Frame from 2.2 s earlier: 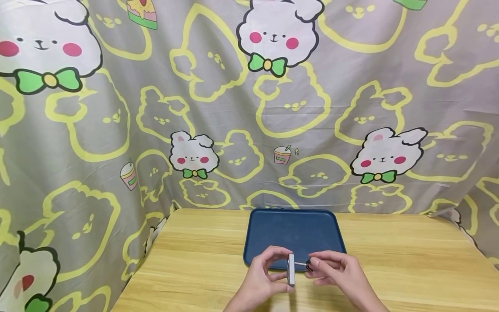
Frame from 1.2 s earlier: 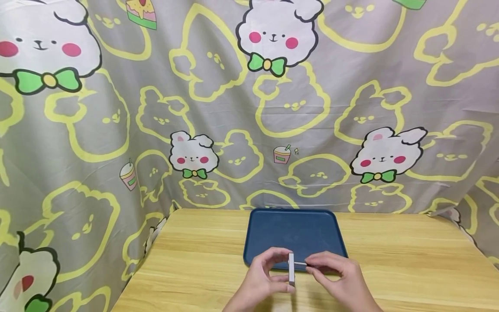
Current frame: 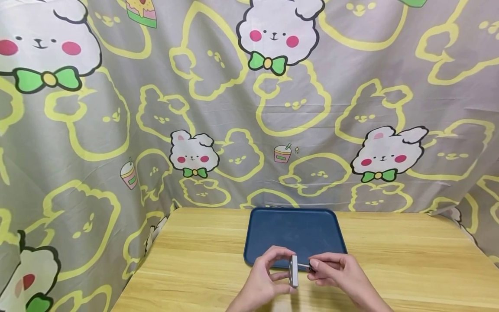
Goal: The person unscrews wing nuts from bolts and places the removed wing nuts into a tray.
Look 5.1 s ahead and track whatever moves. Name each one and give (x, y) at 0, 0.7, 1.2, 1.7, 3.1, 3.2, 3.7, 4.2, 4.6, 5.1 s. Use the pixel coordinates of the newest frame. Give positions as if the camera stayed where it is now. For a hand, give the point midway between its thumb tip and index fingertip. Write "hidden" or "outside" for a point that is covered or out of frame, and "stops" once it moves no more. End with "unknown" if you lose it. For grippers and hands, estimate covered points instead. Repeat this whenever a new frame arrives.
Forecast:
right hand: (311, 263) (309, 267) (309, 273) (311, 255) (308, 269) (307, 270) (309, 273) (314, 255) (310, 265) (310, 267)

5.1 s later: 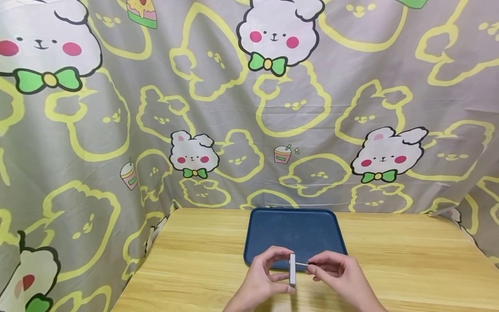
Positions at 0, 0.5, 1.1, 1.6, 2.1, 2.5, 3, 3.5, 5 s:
right hand: (310, 267) (309, 274) (313, 256) (311, 269) (309, 268) (309, 271) (308, 264) (311, 265) (310, 271)

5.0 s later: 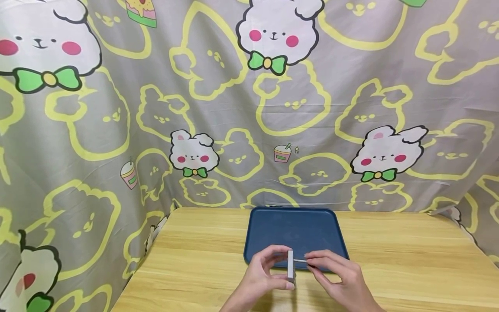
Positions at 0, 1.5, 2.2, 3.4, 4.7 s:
square metal plate with bolts: (291, 267) (293, 269) (290, 266) (298, 281) (296, 290)
black wing nut: (309, 262) (311, 266) (310, 262) (313, 251) (297, 238)
left hand: (293, 268) (296, 273) (292, 270) (302, 283) (299, 290)
right hand: (310, 270) (311, 267) (309, 268) (311, 253) (295, 240)

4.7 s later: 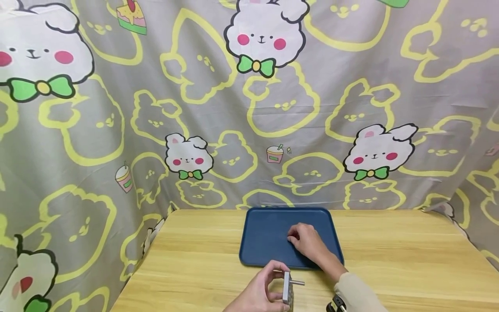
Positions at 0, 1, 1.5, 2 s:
left hand: (290, 288) (297, 289) (290, 291) (283, 298)
right hand: (289, 239) (311, 251) (316, 258) (326, 261)

